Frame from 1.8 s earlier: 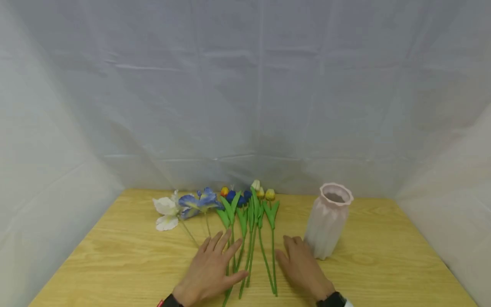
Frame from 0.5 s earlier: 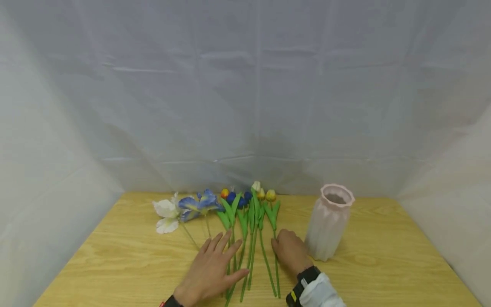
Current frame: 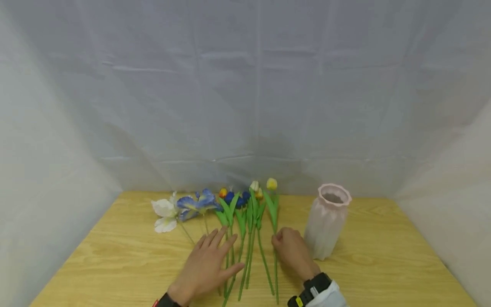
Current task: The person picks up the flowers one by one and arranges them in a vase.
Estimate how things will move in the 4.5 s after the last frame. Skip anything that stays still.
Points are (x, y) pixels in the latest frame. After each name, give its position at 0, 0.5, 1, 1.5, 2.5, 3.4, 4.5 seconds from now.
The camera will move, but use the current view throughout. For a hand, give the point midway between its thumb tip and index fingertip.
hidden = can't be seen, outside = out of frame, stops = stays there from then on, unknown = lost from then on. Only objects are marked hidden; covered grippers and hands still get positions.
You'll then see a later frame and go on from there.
yellow tulip: (275, 225) (273, 219) (279, 213) (283, 200) (319, 164) (392, 129) (369, 155)
left hand: (234, 246) (237, 247) (248, 250) (255, 247) (268, 237) (283, 227) (284, 237)
right hand: (268, 240) (266, 232) (270, 227) (273, 218) (301, 190) (356, 155) (345, 179)

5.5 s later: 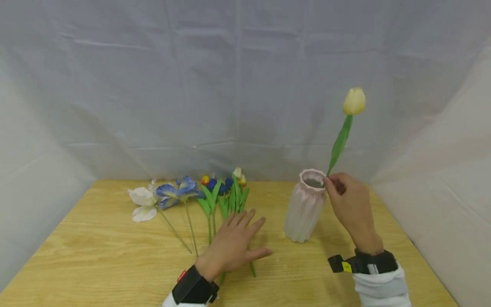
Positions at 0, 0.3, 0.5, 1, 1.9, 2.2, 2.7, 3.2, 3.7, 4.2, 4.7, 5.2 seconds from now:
yellow tulip: (335, 159) (333, 158) (309, 173) stops
right hand: (317, 179) (316, 182) (318, 184) (319, 184) (261, 220) (256, 229) (252, 234) (245, 229) (240, 223) (239, 219) (240, 223) (242, 217)

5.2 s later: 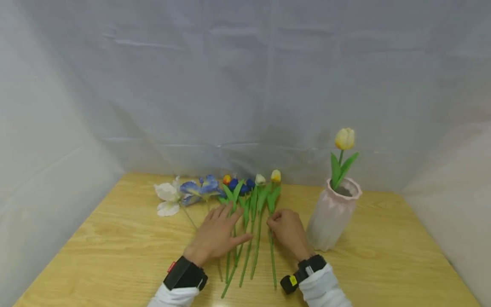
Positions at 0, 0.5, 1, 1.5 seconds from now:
yellow tulip: (271, 211) (273, 207) (278, 194) (290, 187)
left hand: (241, 220) (243, 222) (256, 225) (271, 229)
right hand: (262, 220) (265, 217) (267, 207) (277, 204)

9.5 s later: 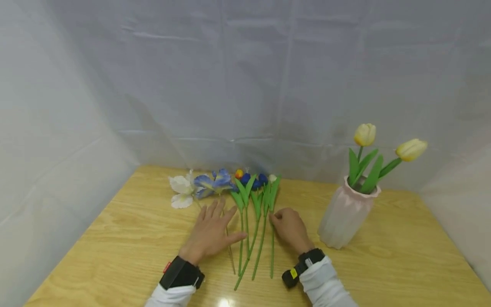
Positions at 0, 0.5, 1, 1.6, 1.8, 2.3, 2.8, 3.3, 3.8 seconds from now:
white tulip: (272, 207) (277, 202) (283, 194) (304, 190) (314, 192) (328, 192) (370, 173) (426, 141) (471, 106)
right hand: (263, 216) (267, 210) (272, 205) (289, 203) (296, 203) (307, 206) (336, 188) (377, 160) (406, 134)

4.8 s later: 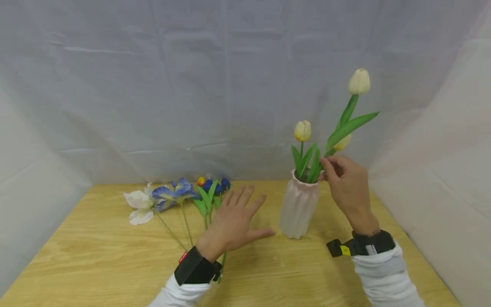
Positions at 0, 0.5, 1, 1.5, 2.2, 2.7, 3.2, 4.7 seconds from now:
white tulip: (331, 144) (329, 165) (321, 171) stops
dark blue tulip: hidden (218, 204) (218, 204) (218, 204) (218, 204) (218, 204) (218, 204) (201, 201)
left hand: (262, 210) (260, 216) (255, 221) (236, 227) (219, 228) (206, 227) (201, 224) (204, 220)
right hand: (311, 162) (312, 183) (304, 196) (249, 223) (238, 227) (231, 225) (227, 221) (227, 225)

